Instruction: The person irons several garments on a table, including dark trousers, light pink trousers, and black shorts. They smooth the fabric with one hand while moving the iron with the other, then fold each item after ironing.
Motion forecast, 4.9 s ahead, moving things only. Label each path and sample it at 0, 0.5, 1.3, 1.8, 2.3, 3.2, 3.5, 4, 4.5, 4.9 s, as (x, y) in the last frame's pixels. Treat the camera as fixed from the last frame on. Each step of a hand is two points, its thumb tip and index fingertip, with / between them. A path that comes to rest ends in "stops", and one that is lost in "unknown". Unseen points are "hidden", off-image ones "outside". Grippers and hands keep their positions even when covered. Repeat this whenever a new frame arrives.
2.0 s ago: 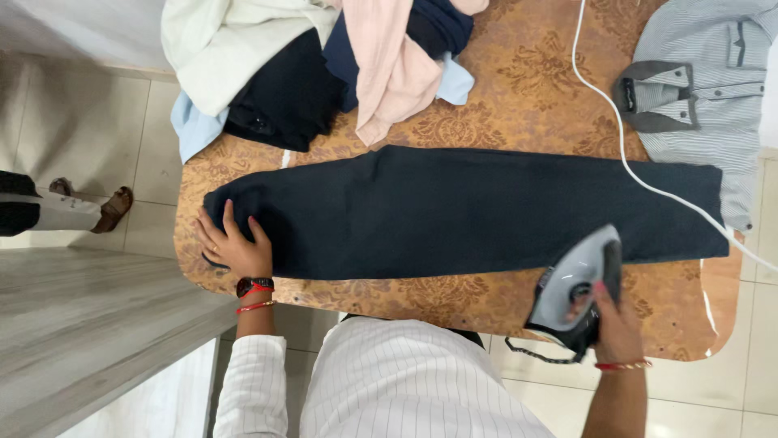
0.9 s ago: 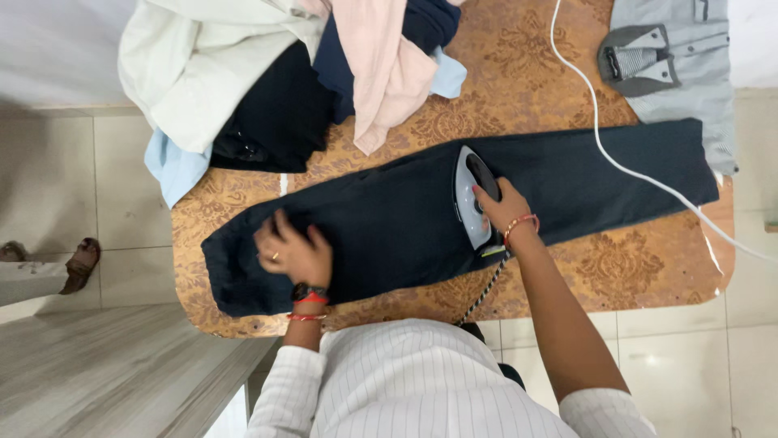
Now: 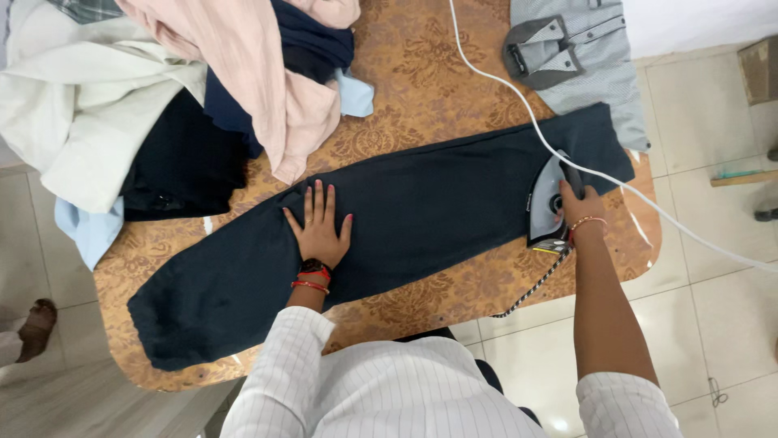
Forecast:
grey and black iron: (550, 207) (422, 248) (606, 175) (510, 217) (574, 200) (568, 171) (599, 207) (619, 247) stops
dark trousers: (395, 225) (395, 225) (395, 225) (395, 225) (395, 225) (395, 225) (395, 225) (395, 225) (379, 218) (376, 214)
left hand: (349, 217)/(330, 186) (380, 217)/(366, 192) (394, 219)/(373, 192) (412, 220)/(397, 191) (406, 209)/(394, 183) (390, 196)/(372, 168) (383, 201)/(363, 173) (224, 331)/(193, 342) (190, 333)/(212, 332) (182, 340)/(196, 327)
right hand: (561, 184)/(571, 196) (424, 247)/(435, 229) (601, 156)/(618, 164) (509, 216)/(524, 212) (567, 194)/(587, 192) (573, 154)/(583, 164) (604, 190)/(617, 201) (636, 226)/(632, 243) (592, 210)/(588, 205) (588, 172)/(590, 172)

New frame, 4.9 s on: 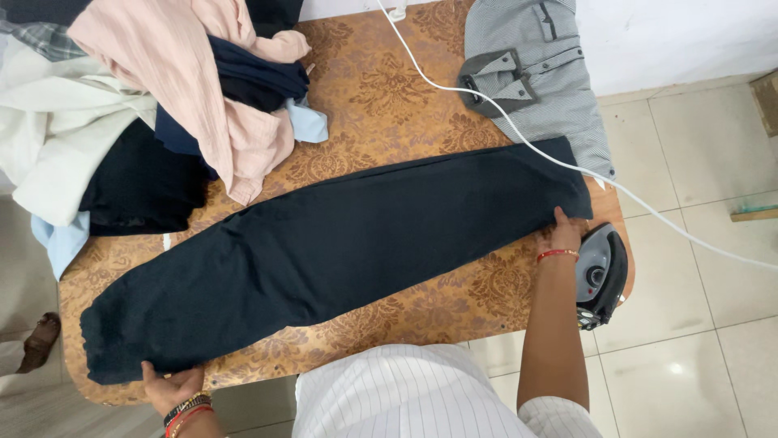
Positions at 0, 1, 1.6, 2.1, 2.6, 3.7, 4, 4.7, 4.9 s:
grey and black iron: (599, 274) (599, 274) (599, 274) (599, 274) (599, 274) (542, 260) (342, 268) (359, 253) (399, 228)
dark trousers: (353, 241) (398, 255) (383, 257) (372, 290) (388, 308) (367, 243) stops
left hand: (140, 358)/(159, 346) (157, 356)/(173, 363) (107, 342)/(133, 336) outside/(11, 374) (48, 370)/(47, 375) (221, 242)/(208, 222) (227, 219)/(220, 212) (245, 261)/(224, 239) (247, 260)/(226, 239)
right hand: (558, 203)/(563, 204) (646, 208)/(643, 213) (664, 209)/(653, 211) (725, 200)/(714, 198) (709, 187)/(728, 174) (545, 254)/(550, 264) (340, 269)/(350, 262) (350, 253)/(369, 249) (387, 226)/(404, 227)

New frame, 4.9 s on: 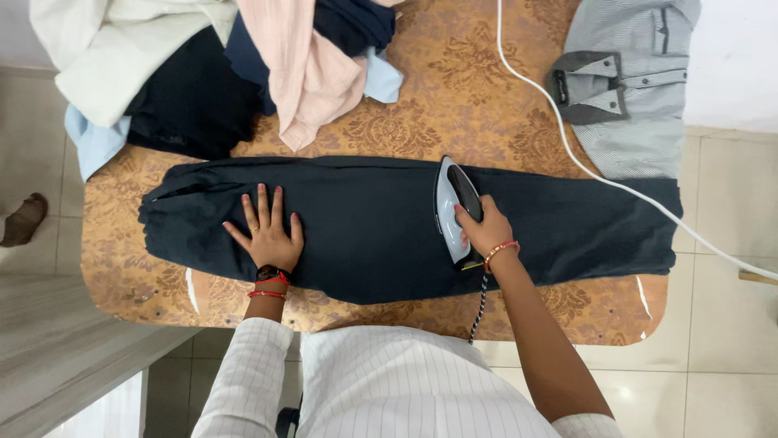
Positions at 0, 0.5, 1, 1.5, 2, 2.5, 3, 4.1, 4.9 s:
grey and black iron: (459, 213) (517, 244) (646, 248) (434, 248) (550, 234) (559, 270) (465, 309) (486, 307) (486, 307)
dark trousers: (407, 229) (407, 229) (407, 229) (407, 229) (407, 229) (407, 229) (407, 229) (507, 251) (675, 13)
left hand: (293, 214)/(276, 188) (389, 212)/(376, 182) (391, 212)/(378, 182) (384, 206)/(374, 177) (387, 205)/(377, 175) (383, 202)/(373, 172) (335, 199)/(329, 180) (250, 194)/(258, 192) (544, 31)/(529, 50)
right hand: (454, 209)/(467, 213) (519, 245)/(531, 245) (658, 237)/(663, 249) (436, 250)/(451, 237) (560, 224)/(569, 233) (565, 291)/(576, 271) (482, 332)/(482, 307) outside/(770, 279) outside

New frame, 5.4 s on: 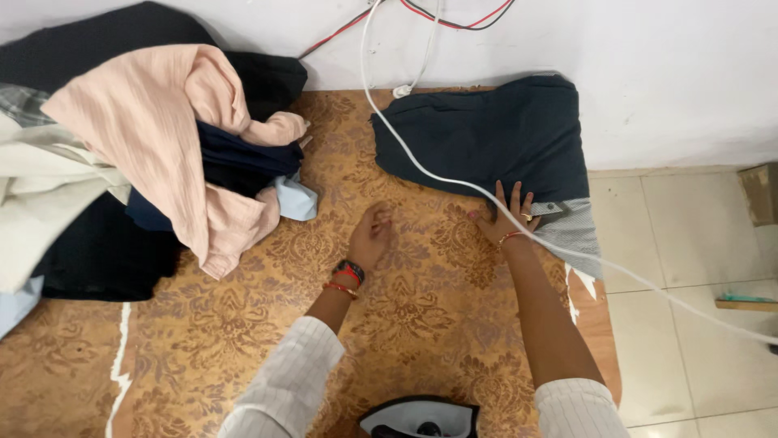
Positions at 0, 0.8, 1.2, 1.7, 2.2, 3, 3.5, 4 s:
dark trousers: (492, 140) (472, 152) stops
light pink trousers: (164, 146) (170, 153) (337, 266) (315, 329) (431, 313) (476, 316) (471, 320) (481, 333)
navy blue garment: (247, 156) (247, 156) (247, 156) (247, 156) (246, 219) (271, 172) (281, 159) (267, 170)
left hand: (388, 228)/(386, 210) (169, 207)/(155, 202) (402, 390)/(407, 381) (204, 318)/(254, 301) (272, 270)/(241, 253) (305, 191)/(276, 143) (304, 183)/(275, 141) (404, 318)/(396, 281)
right hand: (467, 216)/(497, 185) (421, 299)/(438, 264) (364, 294)/(365, 285) (387, 416)/(384, 400) (547, 364)/(558, 358) (533, 355)/(550, 338) (531, 362)/(550, 348) (539, 357)/(548, 340)

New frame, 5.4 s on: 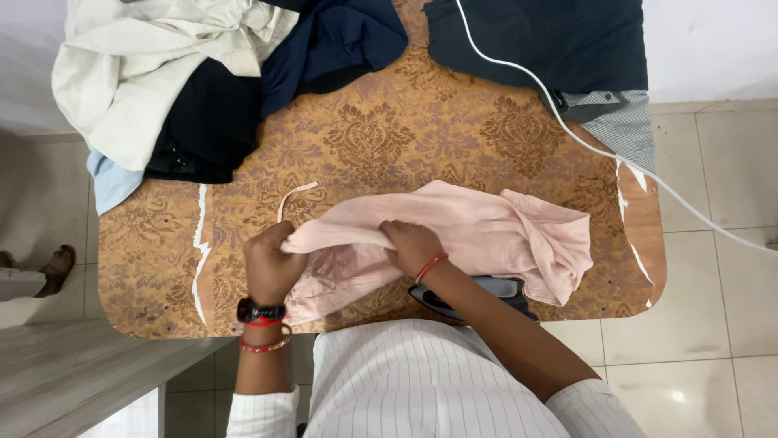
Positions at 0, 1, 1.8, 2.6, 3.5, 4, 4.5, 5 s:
grey and black iron: (492, 296) (492, 296) (492, 296) (492, 296) (492, 296) (456, 296) (386, 225) (253, 220)
light pink trousers: (444, 237) (429, 248) (390, 194) (390, 218) (372, 225) stops
left hand: (302, 236)/(290, 242) (175, 267)/(173, 263) (307, 232)/(285, 206) (326, 222)/(309, 200) (327, 226)/(307, 202) (340, 242)/(328, 214) (263, 233)/(256, 216) (222, 213)/(206, 197)
right hand: (392, 248)/(387, 229) (683, 282)/(682, 259) (503, 214)/(512, 187) (532, 154)/(523, 157) (590, 202)/(588, 200) (462, 319)/(464, 295) (385, 233)/(397, 226) (239, 219)/(262, 206)

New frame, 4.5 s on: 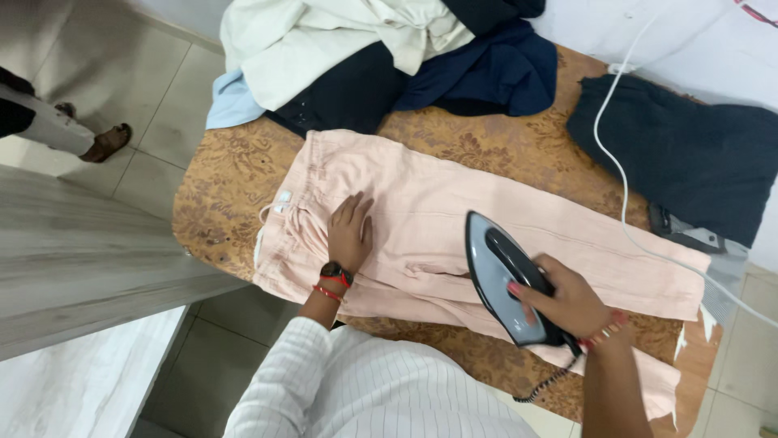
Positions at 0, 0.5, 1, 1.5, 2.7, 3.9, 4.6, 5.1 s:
grey and black iron: (513, 280) (372, 209) (448, 216) (496, 228) (665, 286) (639, 269) (575, 263) (588, 214)
light pink trousers: (432, 237) (432, 237) (432, 237) (432, 237) (432, 237) (432, 237) (427, 235) (418, 217)
left hand: (369, 220)/(370, 202) (334, 181)/(326, 159) (334, 177)/(317, 152) (327, 175)/(308, 152) (425, 211)/(419, 181) (466, 242)/(454, 201) (389, 184)/(381, 155) (400, 153)/(392, 122)
right hand: (512, 289)/(521, 285) (355, 198)/(375, 194) (437, 200)/(455, 206) (489, 209)/(503, 220) (682, 264)/(679, 281) (659, 250)/(660, 267) (584, 245)/(594, 262) (594, 191)/(602, 207)

